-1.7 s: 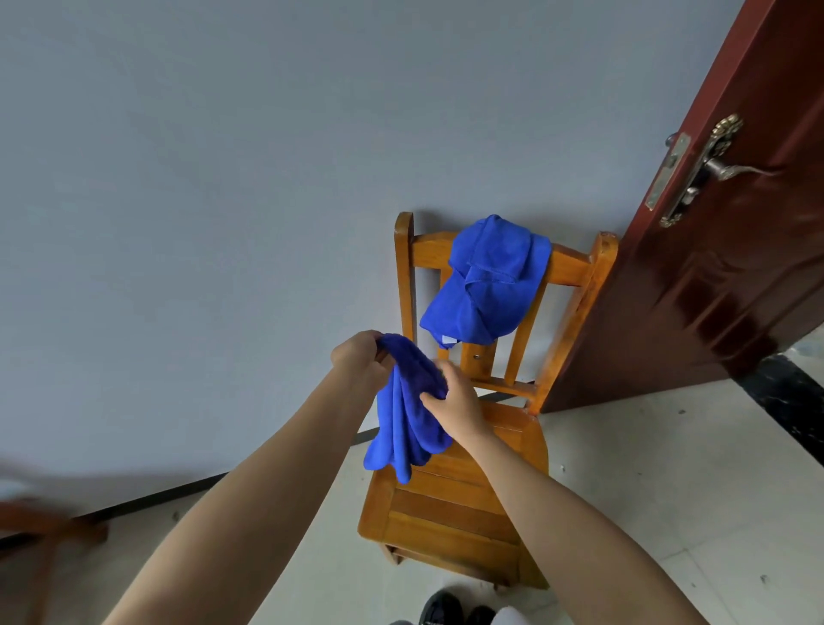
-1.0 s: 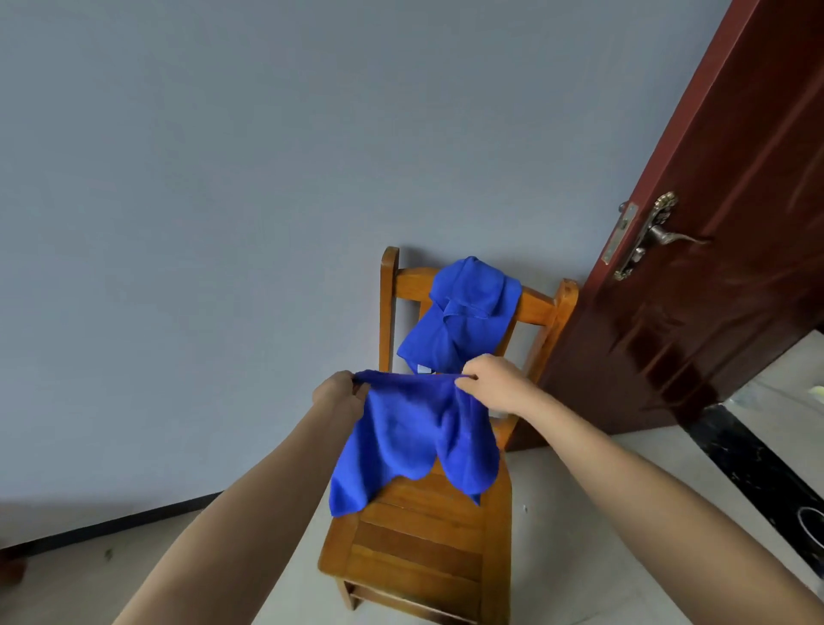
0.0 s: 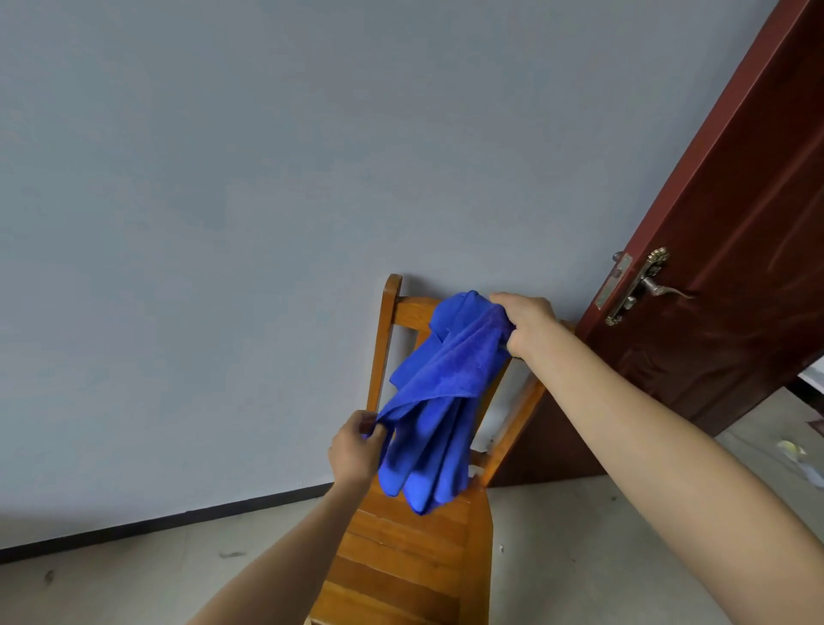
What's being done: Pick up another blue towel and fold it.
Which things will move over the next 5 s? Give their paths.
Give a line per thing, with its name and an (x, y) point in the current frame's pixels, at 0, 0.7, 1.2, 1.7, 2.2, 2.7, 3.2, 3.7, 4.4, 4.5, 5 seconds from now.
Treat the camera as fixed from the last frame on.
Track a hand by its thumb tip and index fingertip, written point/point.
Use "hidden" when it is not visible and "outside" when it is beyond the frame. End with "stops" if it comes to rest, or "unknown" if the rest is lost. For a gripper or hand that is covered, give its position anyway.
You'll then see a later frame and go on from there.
blue towel: (438, 412) (399, 424) (415, 354) (438, 407) (460, 620) (420, 624) (393, 570) (389, 582) (386, 569) (385, 569) (400, 555)
left hand: (382, 422)/(384, 422) (340, 328)/(349, 321) (301, 278)/(300, 279) (336, 380)/(327, 373) outside (303, 617)/(314, 622) (300, 529)/(303, 527) (297, 528)/(296, 529) (304, 517)/(307, 520) (299, 518)/(304, 518) (316, 507)/(318, 489)
right hand: (481, 302)/(487, 304) (487, 350)/(473, 336) (531, 252)/(530, 236) (601, 351)/(606, 338) (631, 580)/(623, 559) (542, 565)/(537, 551) (482, 521)/(483, 523) (440, 503)/(441, 509) (428, 482)/(423, 483) (430, 485)/(427, 488) (468, 479)/(469, 474)

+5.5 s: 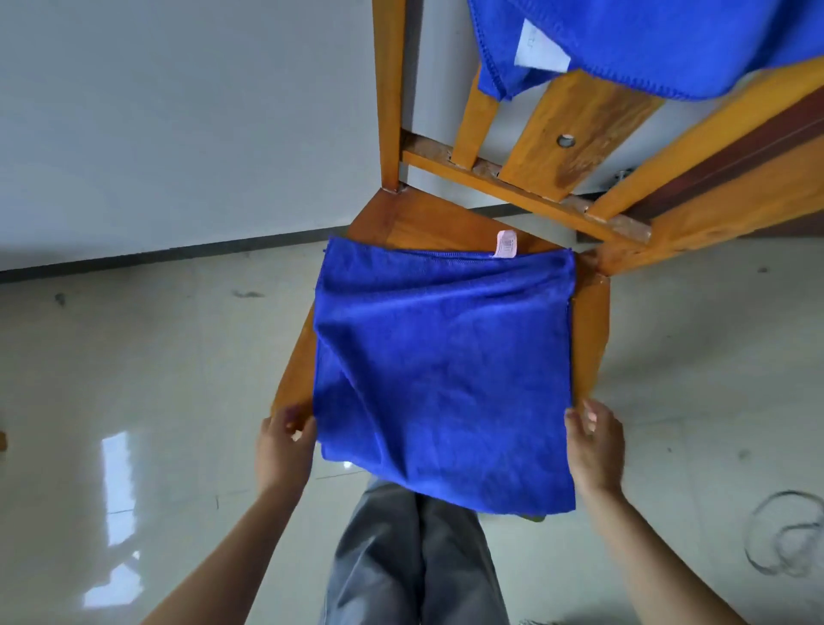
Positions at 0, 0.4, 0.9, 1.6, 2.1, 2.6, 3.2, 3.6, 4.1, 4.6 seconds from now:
blue towel: (445, 371) (444, 367) (446, 380) (452, 428) (520, 337) (449, 441) (436, 413) (438, 408) (437, 408) (522, 373)
left hand: (311, 418)/(302, 409) (329, 457)/(318, 443) (314, 494)/(320, 499) (246, 523)/(249, 514) (41, 288)/outside (205, 571)/(221, 567) (289, 375)/(293, 365) (327, 437)/(314, 413) (336, 465)/(326, 436) (449, 428)/(442, 384)
right hand: (569, 408)/(581, 401) (557, 502)/(559, 491) (583, 513)/(583, 520) (669, 517)/(681, 529) outside (708, 543)/(724, 558) (593, 384)/(587, 388) (570, 441)/(579, 428) (551, 453)/(566, 468) (652, 390)/(656, 405)

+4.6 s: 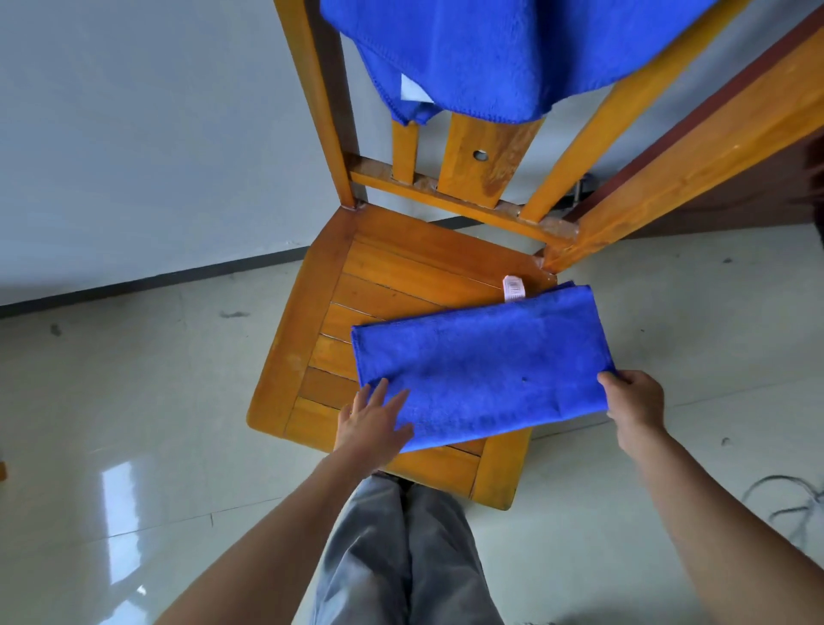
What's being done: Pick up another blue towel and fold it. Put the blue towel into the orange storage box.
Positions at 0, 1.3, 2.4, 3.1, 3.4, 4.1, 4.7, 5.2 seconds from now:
blue towel: (483, 366) (418, 377) (435, 382) hidden hidden hidden hidden hidden
left hand: (412, 419)/(407, 380) (389, 424)/(367, 371) (375, 441)/(402, 394) unknown
right hand: (597, 372)/(600, 386) (442, 462)/(448, 426) (495, 452)/(479, 420) unknown

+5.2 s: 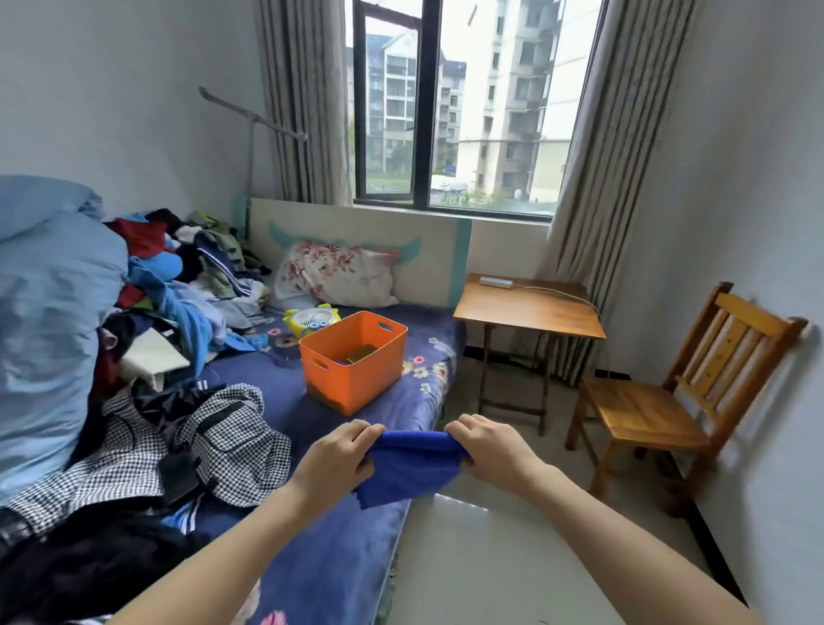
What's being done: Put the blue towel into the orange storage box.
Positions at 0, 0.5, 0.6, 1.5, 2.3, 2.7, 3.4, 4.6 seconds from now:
blue towel: (408, 465) (420, 454) (430, 438) (425, 362) (383, 305) (369, 317) (344, 364) (349, 357)
left hand: (365, 455)/(379, 428) (382, 444)/(396, 425) (395, 427)/(407, 408) (403, 366)/(406, 355) (372, 300)/(367, 301) (353, 318)/(352, 316) (346, 377)/(340, 380) (355, 362)/(351, 367)
right hand: (470, 471)/(459, 452) (474, 453)/(462, 440) (481, 435)/(472, 425) (451, 356)/(446, 350) (395, 298)/(389, 295) (378, 311)/(375, 309) (370, 368)/(357, 372) (372, 350)/(368, 355)

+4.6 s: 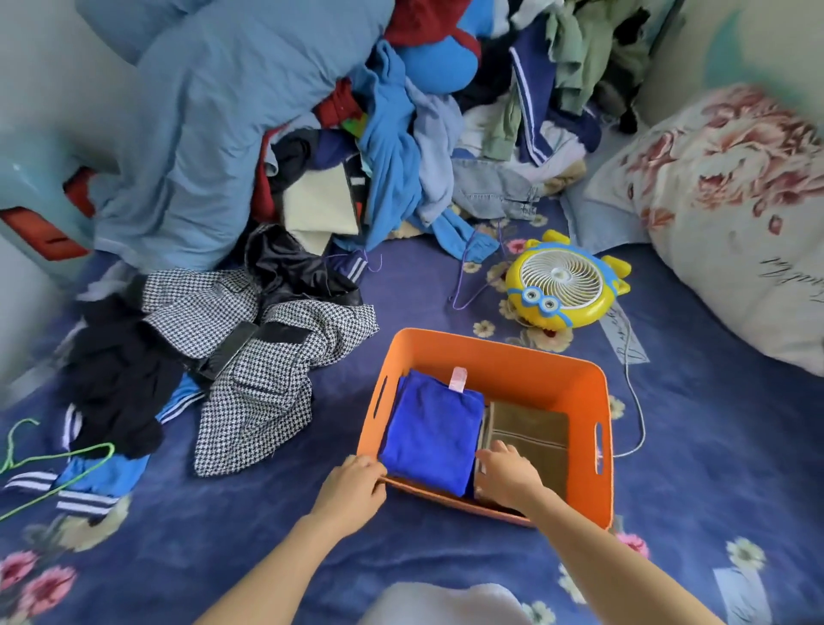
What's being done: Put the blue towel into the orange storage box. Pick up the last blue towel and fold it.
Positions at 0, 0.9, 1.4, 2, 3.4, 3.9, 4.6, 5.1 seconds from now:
left hand: (381, 474)/(387, 466) outside unknown
right hand: (479, 472)/(480, 459) outside/(238, 595) outside unknown

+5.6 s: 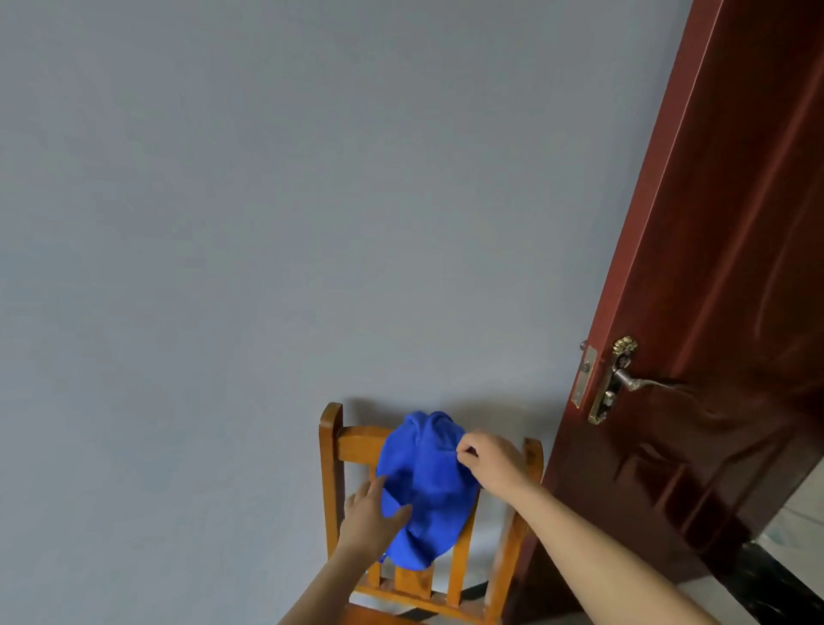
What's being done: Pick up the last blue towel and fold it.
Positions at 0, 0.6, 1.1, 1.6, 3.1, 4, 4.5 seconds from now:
blue towel: (426, 487) (429, 564) outside outside outside outside outside
left hand: (408, 501)/(384, 467) (444, 482)/(426, 436) (347, 477)/(353, 486) (345, 508)/(351, 538) outside outside (127, 585)/(125, 596)
right hand: (464, 447)/(465, 462) (442, 398)/(441, 412) (371, 415)/(375, 425) (364, 595)/(349, 555) outside outside (447, 533)/(447, 557)

